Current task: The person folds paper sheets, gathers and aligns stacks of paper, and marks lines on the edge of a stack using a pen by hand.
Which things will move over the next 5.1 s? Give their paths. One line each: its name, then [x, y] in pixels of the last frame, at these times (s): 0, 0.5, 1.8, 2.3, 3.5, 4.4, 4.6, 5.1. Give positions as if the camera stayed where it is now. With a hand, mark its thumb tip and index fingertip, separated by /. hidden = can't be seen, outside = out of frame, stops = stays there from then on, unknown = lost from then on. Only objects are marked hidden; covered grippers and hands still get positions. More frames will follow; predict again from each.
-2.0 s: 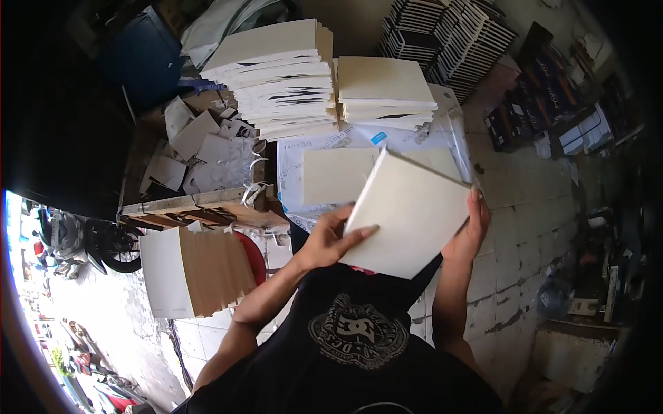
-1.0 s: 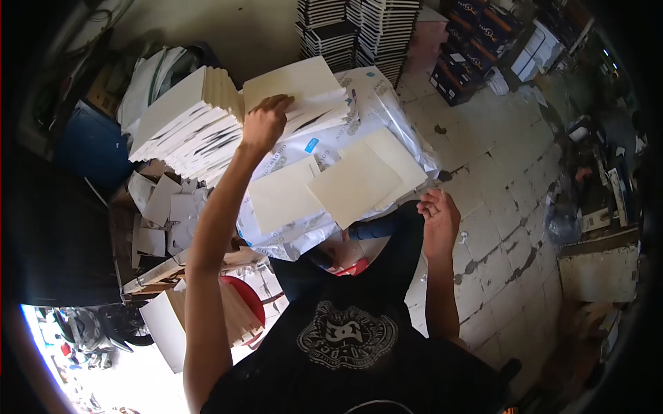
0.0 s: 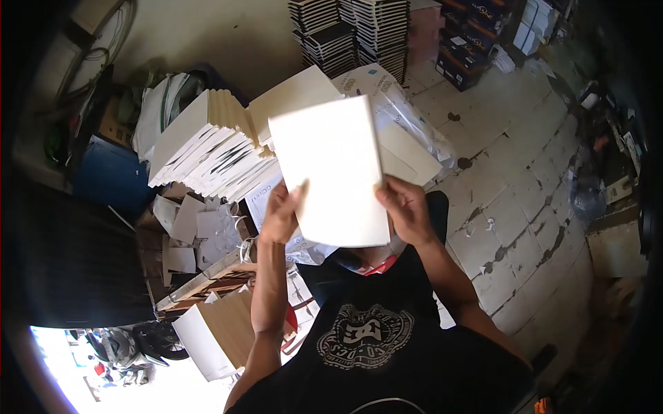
cream book block: [331, 171] [283, 73] [289, 104] stops
folded cream paper sheet: [399, 168] [399, 168] [327, 199] [326, 190] [252, 226] [264, 214] [267, 213] [271, 211]
left hand: [300, 184]/[305, 171] [289, 102]/[299, 79] [354, 215]/[355, 206] [355, 261]/[338, 235] [282, 244]/[278, 241] [285, 239]/[286, 244] stops
right hand: [376, 192]/[364, 178] [429, 211]/[418, 208] [434, 201]/[437, 194] [379, 214]/[381, 200] [317, 192]/[321, 187] [321, 191]/[325, 184] stops

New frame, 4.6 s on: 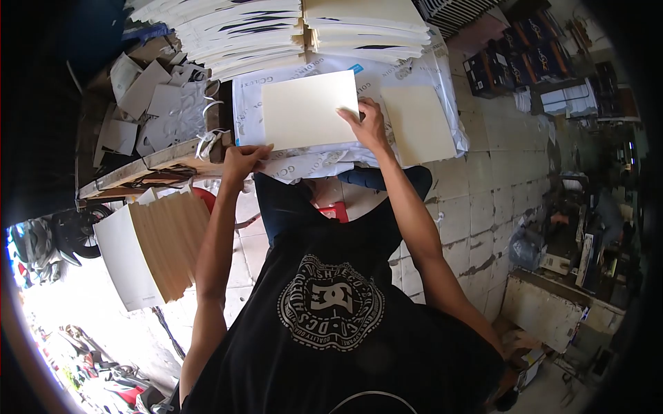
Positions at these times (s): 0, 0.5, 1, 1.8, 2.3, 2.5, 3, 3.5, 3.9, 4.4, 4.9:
cream book block: hidden hidden hidden [313, 112] [283, 72] [287, 89] [302, 111] stops
folded cream paper sheet: [417, 124] [417, 124] [417, 124] [417, 124] [417, 124] [417, 124] [423, 121] [367, 219] [354, 224] [452, 128] [294, 99]
left hand: [269, 147]/[264, 153] [269, 147]/[266, 151] [269, 148]/[266, 151] [265, 147]/[266, 149] [260, 138]/[248, 132] [269, 137]/[272, 131] [257, 129]/[236, 120] [398, 199]/[406, 187] [382, 198]/[386, 190] [172, 117]/[137, 121] [257, 109]/[251, 124]
right hand: [341, 113]/[347, 107] [341, 114]/[348, 107] [340, 114]/[348, 106] [338, 169]/[346, 135] [310, 105]/[314, 94] [371, 108]/[370, 99] [465, 147]/[467, 151] [412, 205]/[409, 194] [382, 198]/[382, 195] [505, 197]/[506, 185] [342, 121]/[351, 126]

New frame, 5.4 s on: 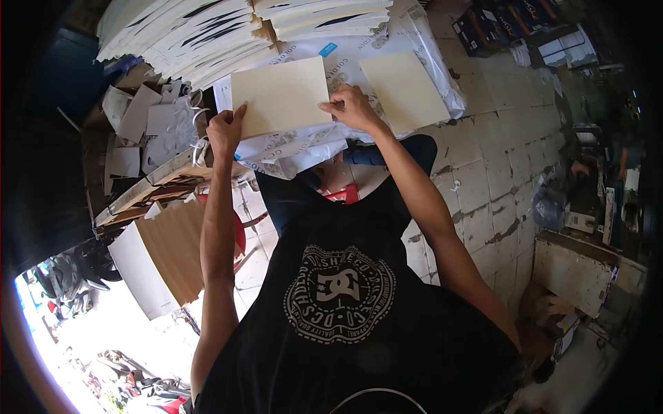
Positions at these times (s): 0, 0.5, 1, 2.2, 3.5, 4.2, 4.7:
cream book block: [282, 100] [282, 100] [282, 100] [282, 100] outside outside outside
folded cream paper sheet: [281, 96] [280, 97] [281, 99] [282, 99] outside outside outside
left hand: [245, 106]/[234, 123] [245, 107]/[236, 122] [243, 113]/[235, 118] [242, 131]/[232, 139] [230, 173]/[233, 171] [274, 167]/[270, 161] [185, 281]/[165, 251]
right hand: [322, 108]/[336, 108] [320, 110]/[335, 110] [322, 111]/[335, 110] [260, 159]/[262, 127] outside outside [376, 9]/outside

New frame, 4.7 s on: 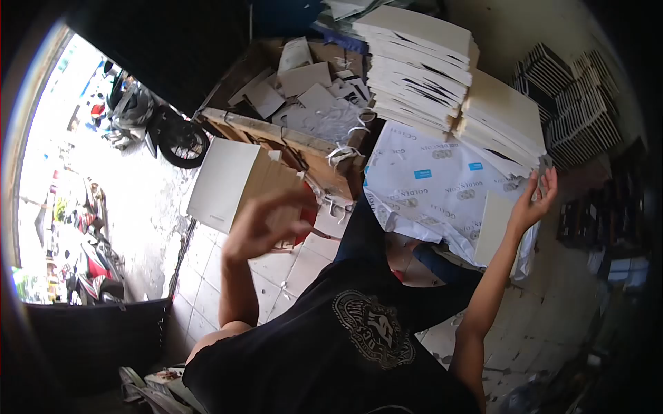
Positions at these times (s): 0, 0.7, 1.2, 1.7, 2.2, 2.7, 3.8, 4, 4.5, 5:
stack of book blocks: [228, 186] [230, 190] [246, 214] [430, 165] [441, 170] [443, 168] [446, 167] [446, 168] [444, 165] [457, 174]
left hand: [307, 226]/[313, 196] [207, 214]/[220, 208] [214, 238]/[218, 236] [390, 185]/[396, 157] [408, 186]/[414, 147] [397, 141]/[412, 141] [420, 152]/[419, 148] [423, 155]/[420, 151] [327, 76]/[313, 70] [441, 198]/[468, 140]
right hand: [530, 171]/[546, 166] [248, 177]/[261, 168] [280, 185]/[280, 187] [456, 209]/[475, 162] [454, 208]/[489, 173] [457, 200]/[492, 172] stops

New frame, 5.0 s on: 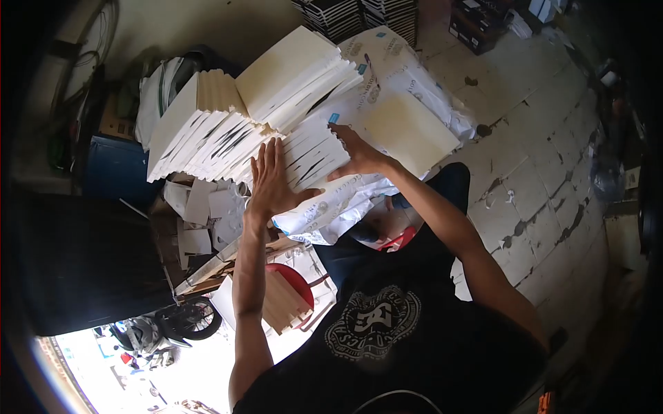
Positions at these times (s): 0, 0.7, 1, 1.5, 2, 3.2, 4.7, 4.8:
purple and white pen: [369, 65] [368, 59] [392, 67] [313, 123] [326, 145] [315, 131] [386, 57] [378, 61]
right hand: [331, 179]/[332, 125] [367, 74]/[372, 67] [388, 62]/[388, 68] [311, 126]/[311, 122] [323, 150]/[327, 147] [311, 135]/[312, 132] [384, 66]/[395, 69] [375, 68]/[386, 70]

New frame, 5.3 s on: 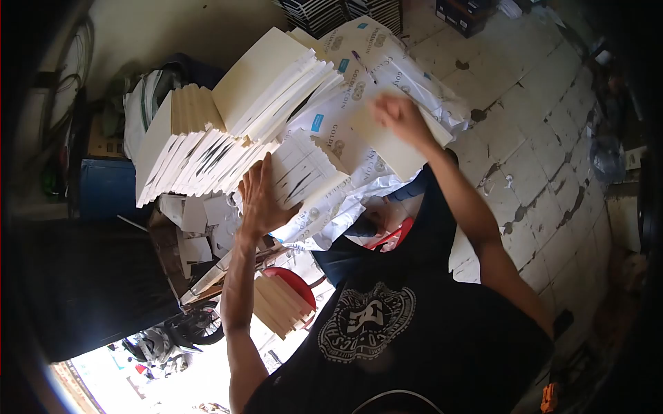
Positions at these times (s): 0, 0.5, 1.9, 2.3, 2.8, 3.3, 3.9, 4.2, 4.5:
stack of book blocks: [300, 174] [313, 218] [278, 182] [289, 183] [292, 184] [304, 180] [272, 208] stops
folded cream paper sheet: [399, 148] [399, 148] [399, 148] [399, 148] [399, 148] [399, 148] [398, 132] [388, 135] [398, 285]
left hand: [298, 206]/[268, 155] [337, 251]/[314, 224] [278, 222]/[261, 196] [291, 213]/[265, 190] [253, 198]/[263, 183] [251, 184]/[257, 188] [211, 239]/[206, 226] [333, 270]/[304, 245] [427, 253]/[423, 237]
right hand: [367, 107]/[374, 116] [350, 183]/[337, 200] [340, 175]/[306, 132] [335, 187]/[315, 131] [313, 156]/[319, 141] [406, 122]/[425, 102] [446, 128]/[449, 131] [453, 152]/[455, 149] [455, 242]/[452, 235]

